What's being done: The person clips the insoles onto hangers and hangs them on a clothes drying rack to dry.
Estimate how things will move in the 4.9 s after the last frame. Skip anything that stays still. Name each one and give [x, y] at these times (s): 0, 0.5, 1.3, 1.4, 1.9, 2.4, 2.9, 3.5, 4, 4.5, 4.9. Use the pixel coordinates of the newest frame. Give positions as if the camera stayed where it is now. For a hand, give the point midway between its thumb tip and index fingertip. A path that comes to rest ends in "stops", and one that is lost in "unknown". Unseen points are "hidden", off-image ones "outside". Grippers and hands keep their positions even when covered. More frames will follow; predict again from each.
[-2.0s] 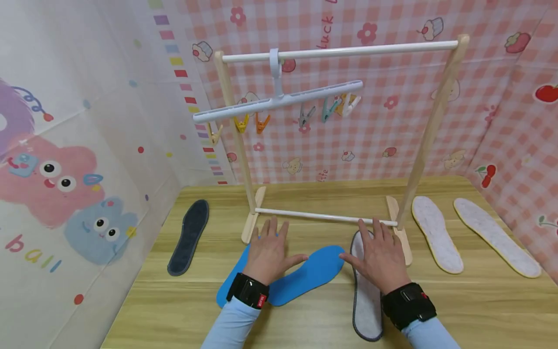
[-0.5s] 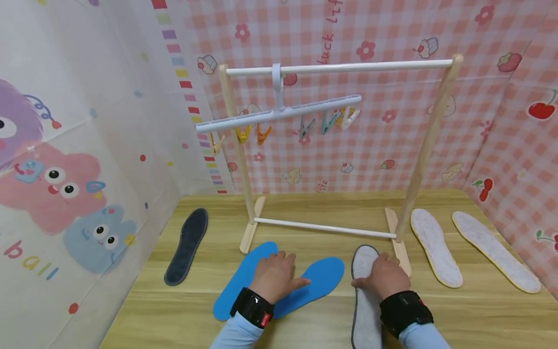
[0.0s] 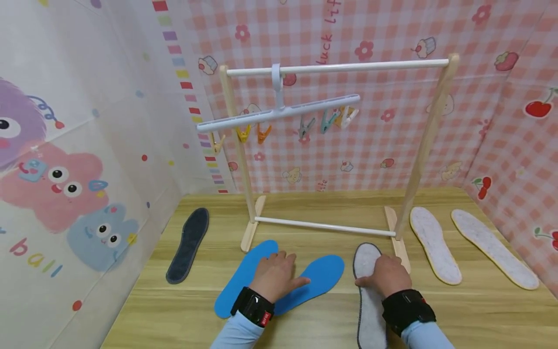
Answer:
gray insole with dark edging: [369, 301] [376, 295] [378, 284] [377, 282] [376, 278] [378, 279] [379, 281] [381, 282] [383, 282] [380, 278] [376, 269]
left hand: [299, 265] [298, 264] [268, 222] [263, 216] [237, 182] [221, 155] [212, 136] [222, 137] [228, 141] [233, 147] [241, 148]
right hand: [365, 271] [374, 262] [375, 250] [374, 248] [374, 244] [374, 244] [375, 244] [377, 246] [379, 247] [376, 243] [372, 236]

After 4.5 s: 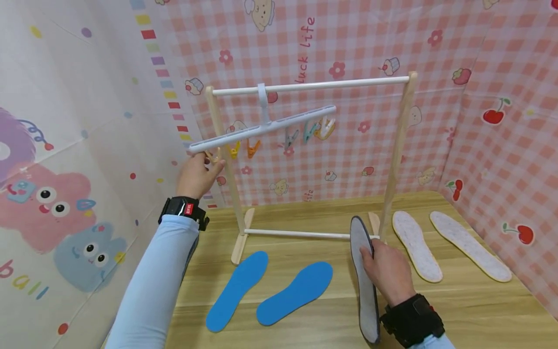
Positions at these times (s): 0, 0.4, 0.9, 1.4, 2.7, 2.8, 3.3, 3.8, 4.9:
gray insole with dark edging: [365, 279] [361, 271] [353, 256] [346, 247] [333, 244] [331, 244] [322, 245] [318, 246] [308, 244]
pale blue hanger with colorful clips: [265, 128] [273, 127] [279, 126] [283, 126] [307, 127] [310, 126] [314, 127] [316, 127] [320, 127]
left hand: [220, 161] [228, 162] [237, 167] [245, 171] [271, 174] [272, 175] [279, 172] [279, 161] [284, 159]
right hand: [360, 247] [356, 240] [351, 232] [346, 226] [330, 225] [328, 224] [319, 225] [315, 227] [304, 224]

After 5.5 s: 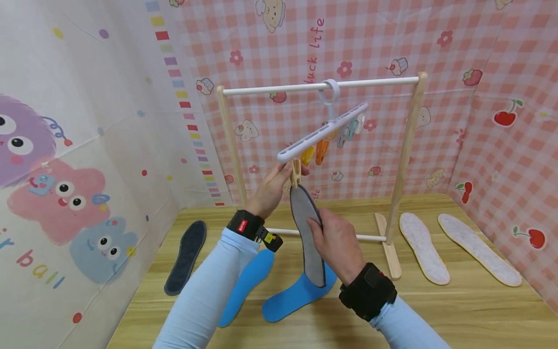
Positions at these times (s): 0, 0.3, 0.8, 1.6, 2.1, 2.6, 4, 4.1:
gray insole with dark edging: [309, 236] [306, 232] [304, 232] [285, 213] [282, 206] stops
left hand: [297, 161] [297, 159] [295, 160] [279, 161] [266, 171] [268, 191] [279, 251] [280, 252]
right hand: [307, 218] [307, 216] [305, 218] [304, 219] [312, 222] [320, 226] [385, 241] [390, 241]

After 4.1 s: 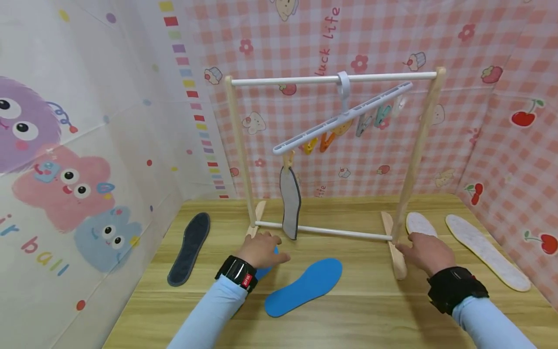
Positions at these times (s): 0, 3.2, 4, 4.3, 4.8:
white insole with yellow edging: [422, 230] [423, 258] [422, 251] [421, 247] [418, 241]
left hand: [284, 247] [292, 260] stops
right hand: [396, 241] [420, 245] unknown

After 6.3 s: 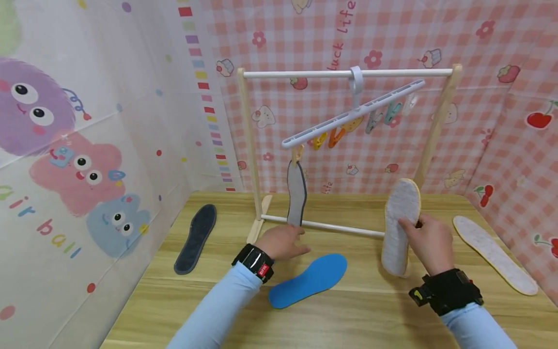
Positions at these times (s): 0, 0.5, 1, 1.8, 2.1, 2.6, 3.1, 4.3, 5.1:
white insole with yellow edging: [399, 227] [380, 223] [360, 222] [345, 219] [344, 218] [343, 217] [346, 216] [343, 216] [340, 212]
pale blue hanger with colorful clips: [357, 112] [357, 112] [357, 112] [356, 112] [357, 112] [363, 114] [370, 115] stops
left hand: [304, 237] [284, 204] [280, 169] [296, 148] [311, 146] [329, 151] [339, 148] stops
right hand: [397, 221] [377, 217] [357, 215] [342, 211] [341, 210] [340, 210] [342, 208] [338, 207] [334, 203]

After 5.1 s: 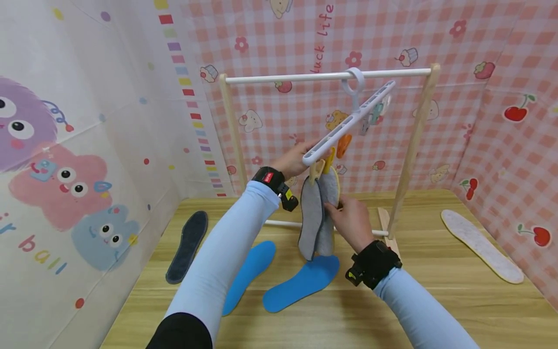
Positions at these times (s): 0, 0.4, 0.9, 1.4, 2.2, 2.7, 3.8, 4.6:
white insole with yellow edging: [328, 212] [319, 208] [315, 187] stops
left hand: [326, 146] [318, 148] [297, 153] [277, 185] [264, 205] [249, 213] [207, 220] [189, 234]
right hand: [323, 203] [319, 209] [328, 216] [336, 222] [339, 227] [340, 231] [342, 241] [345, 252]

